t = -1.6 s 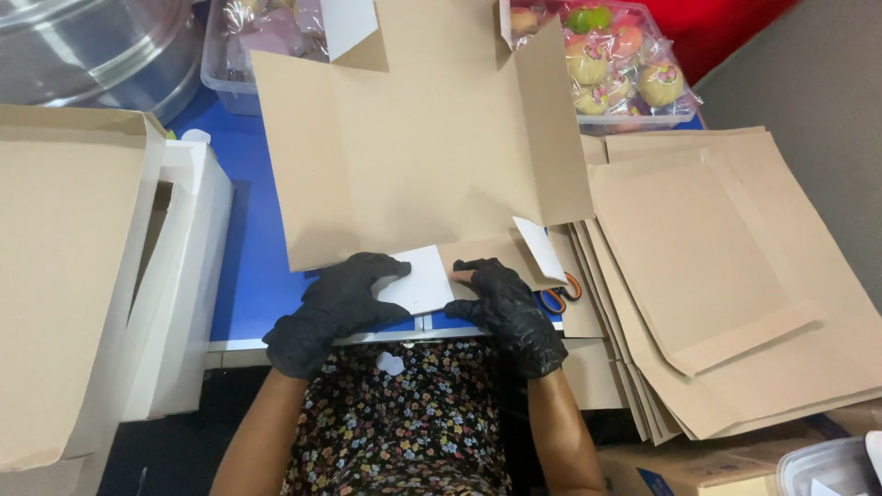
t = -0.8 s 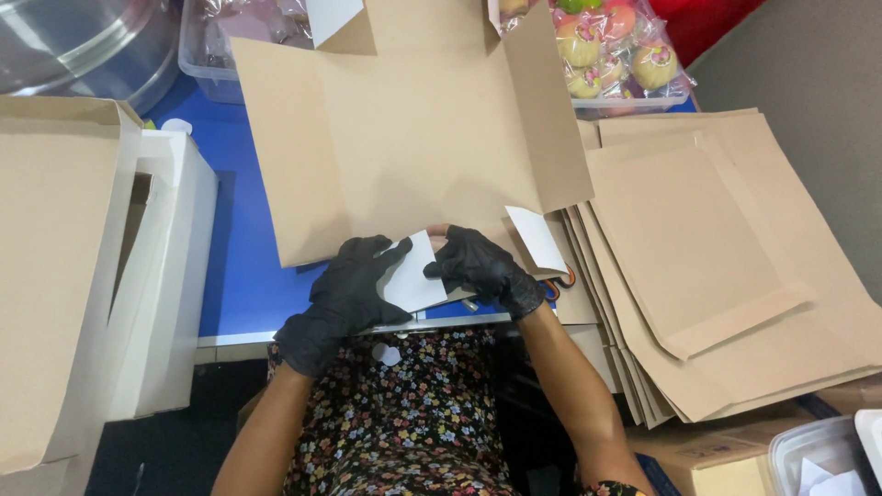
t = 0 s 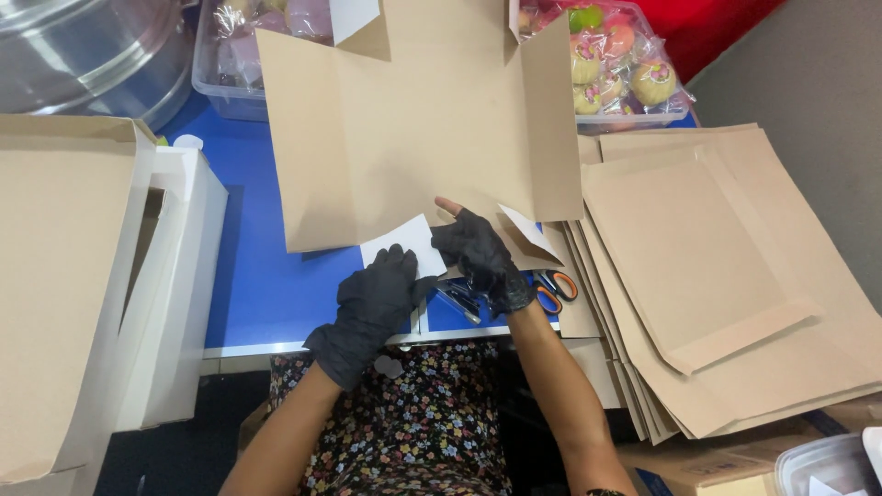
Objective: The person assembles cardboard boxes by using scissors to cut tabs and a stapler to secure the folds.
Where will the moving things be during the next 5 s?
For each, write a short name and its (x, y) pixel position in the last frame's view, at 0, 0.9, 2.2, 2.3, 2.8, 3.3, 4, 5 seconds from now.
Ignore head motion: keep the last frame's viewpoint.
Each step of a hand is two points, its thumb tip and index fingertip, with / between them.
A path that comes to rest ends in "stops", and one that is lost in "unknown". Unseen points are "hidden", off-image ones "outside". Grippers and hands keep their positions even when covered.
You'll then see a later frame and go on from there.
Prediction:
brown and white cardboard box blank: (434, 145) (435, 146) (438, 140) (440, 139) (443, 143) (448, 153) (459, 165) (448, 146)
left hand: (426, 284)/(415, 254) (420, 285)/(408, 273) (413, 281)/(407, 268) (408, 279)/(403, 261) (350, 232)/(331, 217) (365, 225)/(368, 216) (406, 200)/(402, 188) (351, 254)/(350, 243)
right hand: (435, 243)/(436, 199) (414, 276)/(417, 261) (420, 288)/(414, 280) (419, 282)/(413, 278) (432, 279)/(424, 261) (470, 251)/(469, 233) (428, 239)/(436, 191) (622, 159)/(636, 132)

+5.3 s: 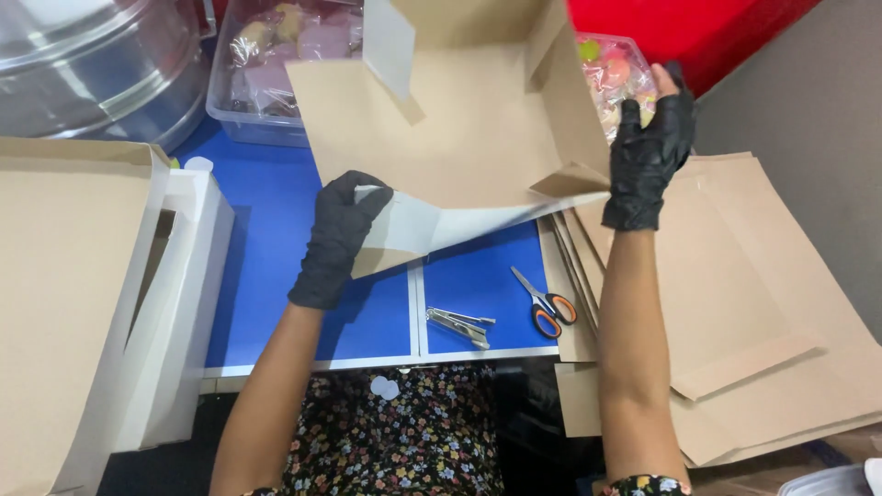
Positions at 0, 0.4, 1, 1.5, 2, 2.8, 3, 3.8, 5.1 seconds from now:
brown and white cardboard box blank: (462, 138) (466, 145) (470, 140) (470, 135) (470, 134) (477, 139) (472, 138) (467, 142) (442, 150)
left hand: (387, 191)/(384, 190) (400, 203)/(395, 199) (398, 205)/(395, 206) (403, 205)/(401, 207) (401, 206)/(401, 209) (403, 206)/(401, 210) (403, 211)/(401, 213) (360, 191)/(337, 177) (373, 231)/(356, 189)
right hand: (632, 105)/(650, 75) (415, 210)/(416, 185) (406, 215)/(423, 219) (403, 227)/(415, 220) (404, 220)/(417, 220) (429, 250)/(440, 238) (516, 323)/(522, 317) (428, 236)/(437, 226) (376, 296)/(380, 264)

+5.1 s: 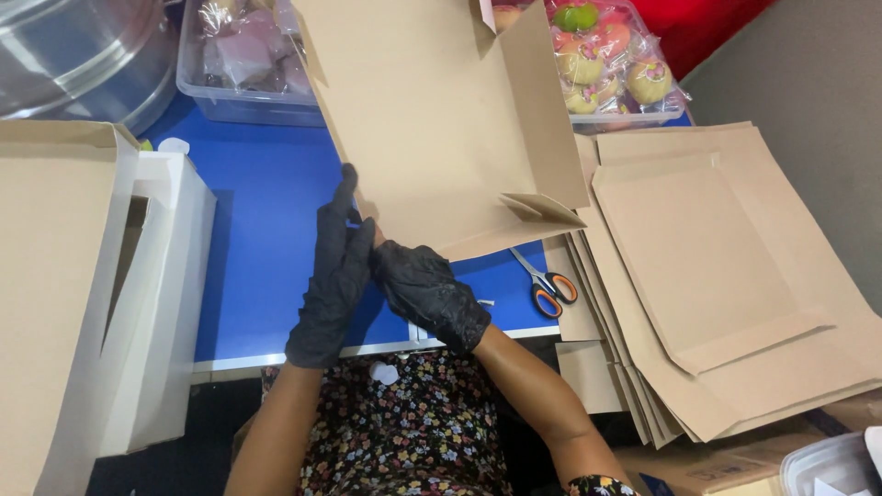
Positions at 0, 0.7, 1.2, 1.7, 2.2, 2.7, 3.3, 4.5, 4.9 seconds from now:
brown and white cardboard box blank: (434, 131) (453, 143) (384, 160) (375, 165) (380, 164) (380, 162) (385, 166) (376, 164) (375, 162)
small metal stapler: (464, 307) (464, 307) (464, 307) (464, 307) (464, 307) (464, 307) (459, 309) (515, 250) (560, 251)
left hand: (365, 219)/(346, 175) (415, 213)/(406, 193) (445, 246)/(458, 225) (455, 262)/(466, 242) (459, 261)/(461, 252) (466, 258)/(465, 249) (472, 246)/(471, 240) (464, 266)/(461, 262) (469, 260)/(464, 254)
right hand: (371, 285)/(374, 252) (512, 292)/(506, 274) (505, 241)/(490, 230) (485, 255)/(488, 228) (490, 250)/(491, 228) (505, 244)/(487, 234) (453, 331)/(460, 289) (500, 272)/(505, 240) (559, 263)/(556, 236)

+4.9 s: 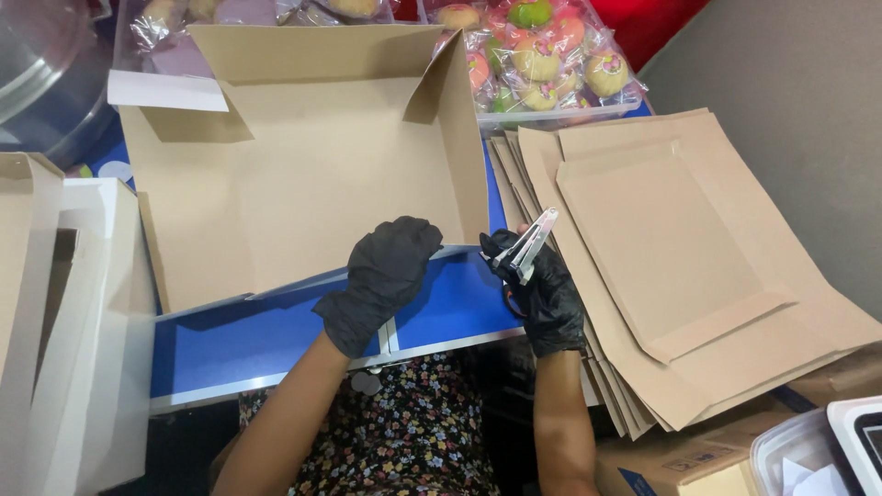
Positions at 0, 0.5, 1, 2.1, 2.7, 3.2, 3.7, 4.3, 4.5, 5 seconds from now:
brown and white cardboard box blank: (338, 168) (340, 171) (342, 170) (344, 174) (343, 178) (343, 180) (350, 187) (387, 166) (405, 159) (397, 162)
small metal stapler: (526, 245) (498, 246) (477, 242) (474, 246) (484, 252) (528, 248) (563, 232) (577, 195) (603, 161) (443, 275)
left hand: (440, 260)/(436, 254) (440, 263)/(434, 256) (443, 260)/(435, 252) (461, 265)/(448, 253) (471, 267)/(454, 252) (439, 259)/(436, 236) (485, 251)/(461, 266) (336, 319)/(308, 265) (327, 313)/(286, 252) (333, 288)/(318, 272)
right hand: (530, 256)/(526, 229) (481, 264)/(484, 229) (456, 268)/(456, 225) (455, 264)/(461, 231) (453, 264)/(464, 249) (474, 249)/(505, 217) (519, 230)/(536, 225) (543, 200)/(560, 200) (562, 170)/(581, 172) (428, 278)/(427, 251)

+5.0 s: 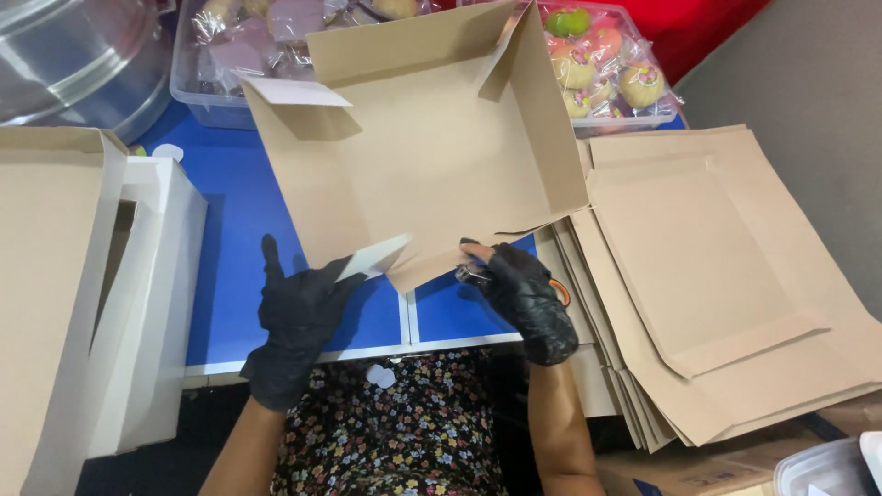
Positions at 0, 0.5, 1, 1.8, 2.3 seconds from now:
small metal stapler: (471, 273) (456, 280) (450, 279) (443, 272) (451, 270)
left hand: (362, 278)/(349, 261) (422, 282)/(430, 262) (402, 278)/(399, 275) (405, 277)/(413, 272) (405, 279)/(408, 263)
right hand: (456, 275)/(457, 248) (444, 289)/(447, 256) (451, 282)/(442, 272) (430, 268)/(431, 260) (440, 269)/(445, 264)

